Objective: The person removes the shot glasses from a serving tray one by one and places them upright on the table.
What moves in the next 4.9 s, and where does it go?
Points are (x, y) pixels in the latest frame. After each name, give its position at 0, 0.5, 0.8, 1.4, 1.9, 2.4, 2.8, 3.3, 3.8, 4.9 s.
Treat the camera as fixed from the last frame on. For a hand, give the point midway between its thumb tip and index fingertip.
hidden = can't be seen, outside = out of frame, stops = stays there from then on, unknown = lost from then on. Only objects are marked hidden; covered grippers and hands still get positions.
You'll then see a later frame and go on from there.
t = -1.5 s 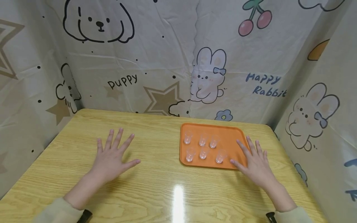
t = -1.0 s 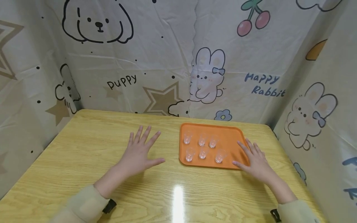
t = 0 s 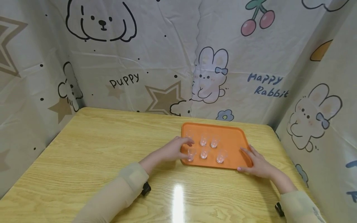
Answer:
clear shot glass: (191, 155) (190, 155) (190, 155) (181, 140) (172, 130) (169, 125) (165, 127) stops
left hand: (193, 149) (193, 153) (191, 152) (183, 139) (174, 126) (171, 122) (167, 122) (167, 122) (168, 121) (189, 131)

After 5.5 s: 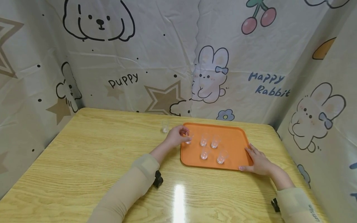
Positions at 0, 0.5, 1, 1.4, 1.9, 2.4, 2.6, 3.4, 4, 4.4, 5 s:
clear shot glass: (188, 138) (185, 135) (175, 123) (161, 114) (151, 120) (150, 127) stops
left hand: (189, 135) (186, 132) (177, 119) (162, 111) (152, 116) (151, 122) (152, 122) (153, 120) (169, 126) (181, 133) (200, 146)

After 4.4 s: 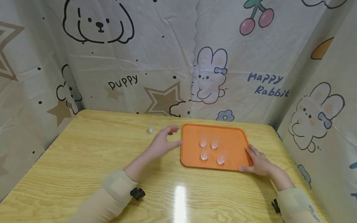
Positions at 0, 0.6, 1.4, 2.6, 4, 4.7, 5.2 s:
clear shot glass: (204, 155) (204, 155) (204, 154) (197, 150) (137, 120) (137, 126) (138, 127)
left hand: (181, 134) (200, 147) (206, 151) (199, 148) (139, 118) stops

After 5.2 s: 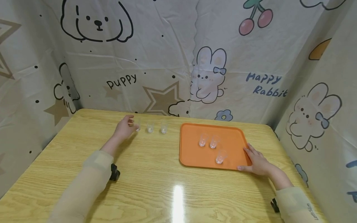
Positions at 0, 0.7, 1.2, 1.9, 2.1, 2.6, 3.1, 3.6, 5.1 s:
clear shot glass: (220, 159) (220, 159) (220, 159) (220, 159) (220, 159) (220, 159) (220, 159) (220, 159) (188, 132)
left hand: (137, 120) (147, 122) (168, 130) (200, 141) (207, 143) (217, 151) (219, 157) (221, 158) (191, 132)

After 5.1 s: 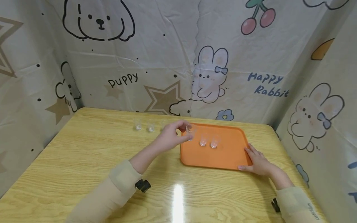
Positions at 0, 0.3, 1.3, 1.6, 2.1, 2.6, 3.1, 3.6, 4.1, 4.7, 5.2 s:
clear shot glass: (190, 132) (175, 131) (162, 141) stops
left hand: (192, 132) (178, 131) (165, 140) (165, 140) (167, 136) (178, 129) (193, 128) (203, 132) (205, 136) stops

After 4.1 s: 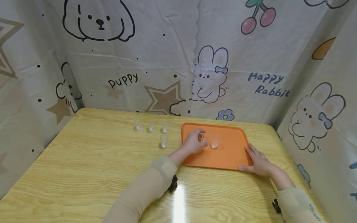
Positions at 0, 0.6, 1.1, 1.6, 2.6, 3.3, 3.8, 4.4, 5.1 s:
clear shot glass: (204, 141) (203, 141) (203, 140) (197, 132) (155, 117) (149, 138) (150, 140) stops
left hand: (206, 136) (205, 139) (206, 138) (200, 129) (159, 116) (152, 135) (152, 137) (151, 130) (170, 123)

